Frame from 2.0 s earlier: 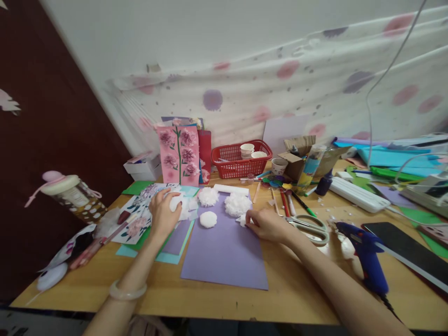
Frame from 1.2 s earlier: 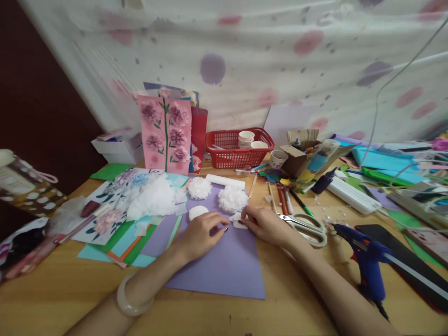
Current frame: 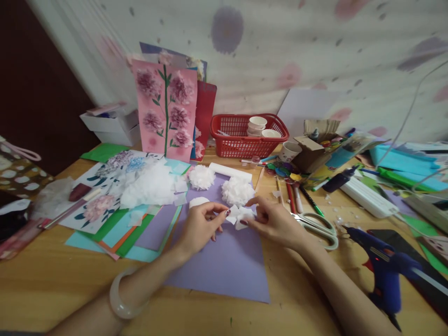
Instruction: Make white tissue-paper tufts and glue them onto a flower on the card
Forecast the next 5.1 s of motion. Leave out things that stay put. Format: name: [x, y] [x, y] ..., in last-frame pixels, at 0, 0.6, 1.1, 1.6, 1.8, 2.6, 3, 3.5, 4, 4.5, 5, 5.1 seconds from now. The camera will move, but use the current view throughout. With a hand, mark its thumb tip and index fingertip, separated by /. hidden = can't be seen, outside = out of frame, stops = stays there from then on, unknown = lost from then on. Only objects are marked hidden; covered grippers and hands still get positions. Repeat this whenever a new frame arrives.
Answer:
thin white tissue square: hidden hidden hidden hidden hidden [226, 207] [223, 203] [219, 198] [207, 181] hidden hidden hidden
left hand: [228, 212]/[229, 212] [234, 224]/[229, 229] [231, 220]/[229, 208] [221, 216]/[233, 214] [230, 222]/[240, 217] [217, 211]/[219, 208] [224, 219]/[236, 215] [214, 205]/[217, 201] [196, 186]/[198, 183] [214, 205]/[223, 207] [225, 218]/[233, 220] [226, 217]/[232, 216]
right hand: [245, 219]/[247, 212] [244, 223]/[239, 230] [245, 223]/[243, 238] [244, 223]/[243, 240] [244, 224]/[242, 239] [243, 223]/[244, 240] [243, 225]/[242, 240] [242, 222]/[242, 236] [245, 218]/[240, 217] [246, 220]/[242, 220] stops

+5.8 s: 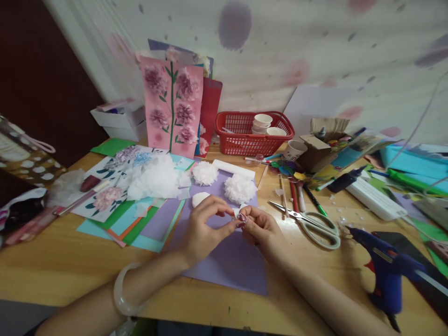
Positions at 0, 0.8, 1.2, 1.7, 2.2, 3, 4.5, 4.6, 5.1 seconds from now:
small stack of white tissue squares: [237, 215] [239, 222] [239, 225] [237, 219] [239, 215] [234, 220] stops
left hand: [238, 220]/[235, 219] [238, 223]/[233, 224] [238, 226]/[233, 227] [236, 220]/[231, 222] [233, 219]/[239, 218] [225, 215]/[233, 216] [228, 220]/[239, 219] stops

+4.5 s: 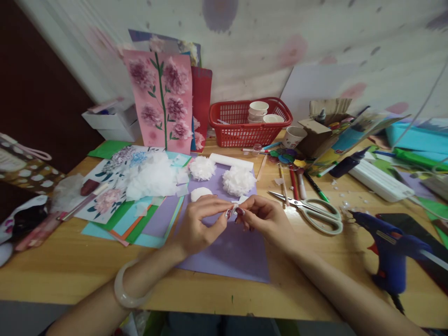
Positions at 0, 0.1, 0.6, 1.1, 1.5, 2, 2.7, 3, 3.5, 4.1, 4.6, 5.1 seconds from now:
small stack of white tissue squares: [233, 214] [233, 214] [232, 214] [232, 213] [231, 205] [231, 204] [232, 206] [229, 208] [230, 208] [230, 203] stops
left hand: [226, 213]/[237, 212] [227, 213]/[237, 213] [228, 212]/[235, 216] [228, 212]/[236, 215] [220, 204]/[221, 201] [218, 202]/[225, 203] [226, 205]/[224, 188] [233, 214]/[230, 190] [233, 211]/[236, 199] [221, 198]/[225, 197] [212, 193]/[201, 201] [225, 207]/[235, 197]

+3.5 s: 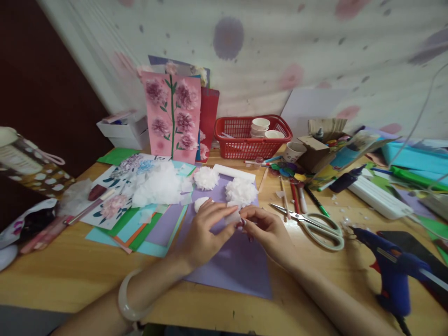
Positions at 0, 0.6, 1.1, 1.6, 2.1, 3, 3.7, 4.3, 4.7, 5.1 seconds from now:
left hand: [236, 222]/[239, 210] [225, 209]/[229, 207] [217, 203]/[206, 210] [229, 217]/[238, 208] [229, 217]/[240, 213] [235, 223]/[232, 230] [229, 218]/[237, 218] [229, 217]/[239, 217] [232, 222]/[238, 216] [229, 217]/[240, 220]

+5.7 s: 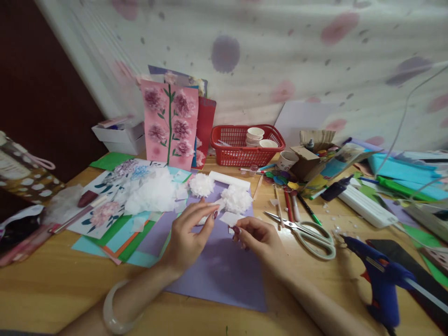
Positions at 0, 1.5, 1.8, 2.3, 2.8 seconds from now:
small stack of white tissue squares: [230, 219] [229, 222] [229, 220] [237, 228] [236, 228]
thin white tissue square: [219, 205] [216, 205] [224, 216] [197, 189] [161, 182]
left hand: [213, 218]/[223, 211] [206, 205]/[209, 204] [217, 213]/[218, 215] [191, 193]/[192, 193] [152, 197]/[160, 192]
right hand: [233, 228]/[233, 233] [233, 231]/[235, 239] [234, 232]/[235, 239] [241, 224]/[238, 222] [244, 228]/[238, 225]

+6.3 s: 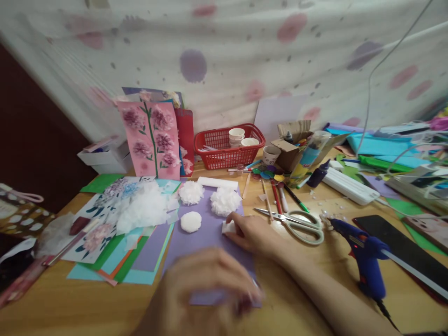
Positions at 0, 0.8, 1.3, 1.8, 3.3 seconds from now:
right hand: [231, 230]/[229, 225] [233, 226]/[234, 228] [234, 224]/[234, 225] [230, 218]/[234, 224] [226, 219]/[229, 225]

